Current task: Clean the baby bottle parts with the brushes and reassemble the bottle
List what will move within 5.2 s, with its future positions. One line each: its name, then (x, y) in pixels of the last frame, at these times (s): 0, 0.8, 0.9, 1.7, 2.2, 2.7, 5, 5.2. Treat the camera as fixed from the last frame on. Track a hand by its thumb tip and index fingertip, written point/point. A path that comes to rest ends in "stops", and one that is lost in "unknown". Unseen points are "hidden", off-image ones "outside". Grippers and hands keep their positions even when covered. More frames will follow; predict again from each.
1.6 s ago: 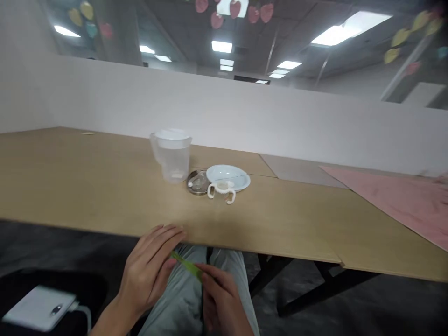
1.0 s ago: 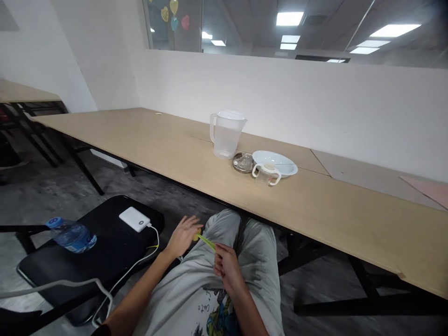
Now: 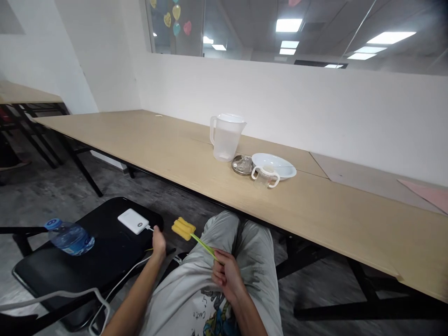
yellow sponge brush with green handle: (195, 238) (205, 228) (198, 235) (249, 242) (259, 246) (260, 244) outside outside
right hand: (212, 248)/(210, 249) (219, 245)/(213, 239) (219, 251)/(212, 246) (269, 269)/(261, 266) (277, 272)/(269, 270) (280, 274)/(270, 269) outside outside

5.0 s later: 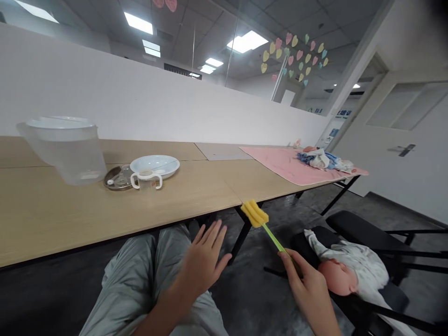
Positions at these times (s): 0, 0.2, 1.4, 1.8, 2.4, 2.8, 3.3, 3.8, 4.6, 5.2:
yellow sponge brush with green handle: (268, 231) (286, 220) (288, 225) (292, 245) (240, 252) (248, 254) (264, 249) (254, 268) (253, 251) (247, 262)
left hand: (229, 253)/(227, 229) (235, 268)/(238, 241) (228, 323)/(227, 299) (218, 310)/(217, 294) unknown
right hand: (279, 256)/(275, 253) (297, 254)/(288, 250) (302, 252)/(295, 256) (285, 255)/(277, 267) (256, 261)/(252, 268) (274, 271)/(265, 263) (292, 268)/(279, 259) (278, 271)/(267, 270) (278, 267)/(274, 263) (270, 274)/(266, 273)

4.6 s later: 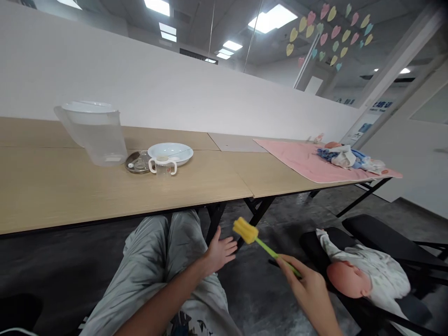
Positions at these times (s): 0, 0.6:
yellow sponge brush with green handle: (260, 243) (253, 253)
right hand: (286, 261)/(282, 257) (276, 266)/(271, 265)

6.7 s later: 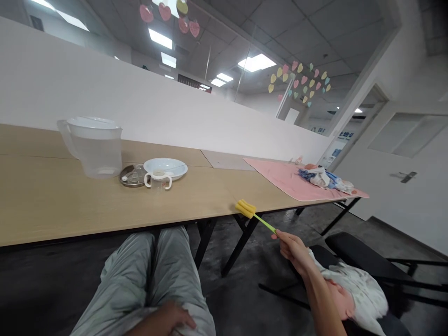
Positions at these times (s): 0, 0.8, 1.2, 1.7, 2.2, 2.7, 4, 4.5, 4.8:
yellow sponge brush with green handle: (258, 217) (172, 176) (192, 145) (192, 153) (194, 153) (177, 168) (188, 158) (211, 162) (209, 152)
white bottle collar ring: hidden hidden (168, 167) (172, 170) (156, 150) (140, 142) hidden hidden hidden
left hand: (186, 313)/(192, 315) (136, 162)/(138, 157) (160, 155)/(163, 158) (171, 172)/(167, 175) (158, 150)/(154, 156) (140, 141)/(134, 145) unknown
right hand: (276, 229)/(273, 238) (191, 183)/(191, 192) (193, 156)/(191, 157) (198, 163)/(196, 166) (199, 163)/(198, 163) (192, 169)/(191, 171) (199, 162)/(197, 168) (220, 169)/(216, 169) (216, 161)/(214, 159)

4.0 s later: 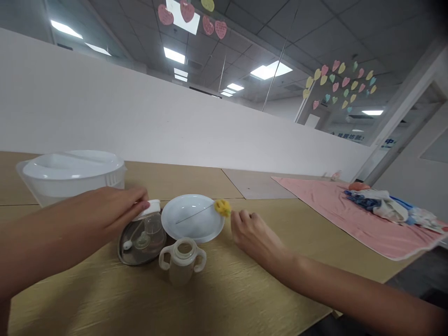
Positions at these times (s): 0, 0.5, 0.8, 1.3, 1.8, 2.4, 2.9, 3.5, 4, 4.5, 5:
yellow sponge brush with green handle: (227, 212) (254, 206) (253, 193) (229, 203) (228, 205) (235, 206) (233, 204) (230, 202) (229, 204) (244, 206) (224, 215)
clear baby bottle with white handles: (183, 262) (183, 262) (183, 262) (183, 262) (183, 262) (183, 262) (183, 262) (183, 262) (188, 258) (187, 234) (181, 193)
white bottle collar ring: hidden hidden hidden (188, 191) (195, 195) (195, 199) (162, 202) (145, 240) stops
right hand: (249, 224)/(244, 232) (273, 224)/(263, 219) (270, 212)/(262, 206) (239, 219)/(233, 220) (237, 225)/(233, 222) (238, 227)/(234, 225) (239, 222)/(237, 221) (236, 221)/(235, 221) (237, 223)/(234, 222) (248, 226)/(247, 224) (235, 234)/(235, 231)

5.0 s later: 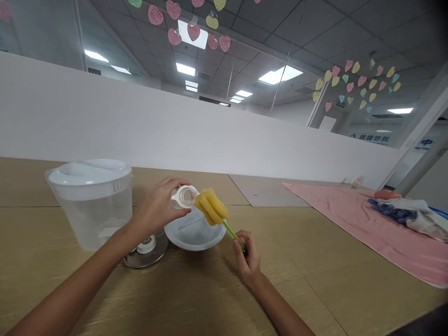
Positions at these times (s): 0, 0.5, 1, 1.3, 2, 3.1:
yellow sponge brush with green handle: (224, 222) (214, 223) (216, 226) (216, 228) (222, 217) (227, 227)
clear baby bottle with white handles: (182, 199) (173, 197) (179, 200) (188, 206) (165, 186) (223, 288)
left hand: (190, 206)/(189, 188) (174, 202)/(196, 195) (184, 209)/(204, 203) (188, 217)/(212, 208) (171, 195)/(186, 192) (222, 316)/(232, 270)

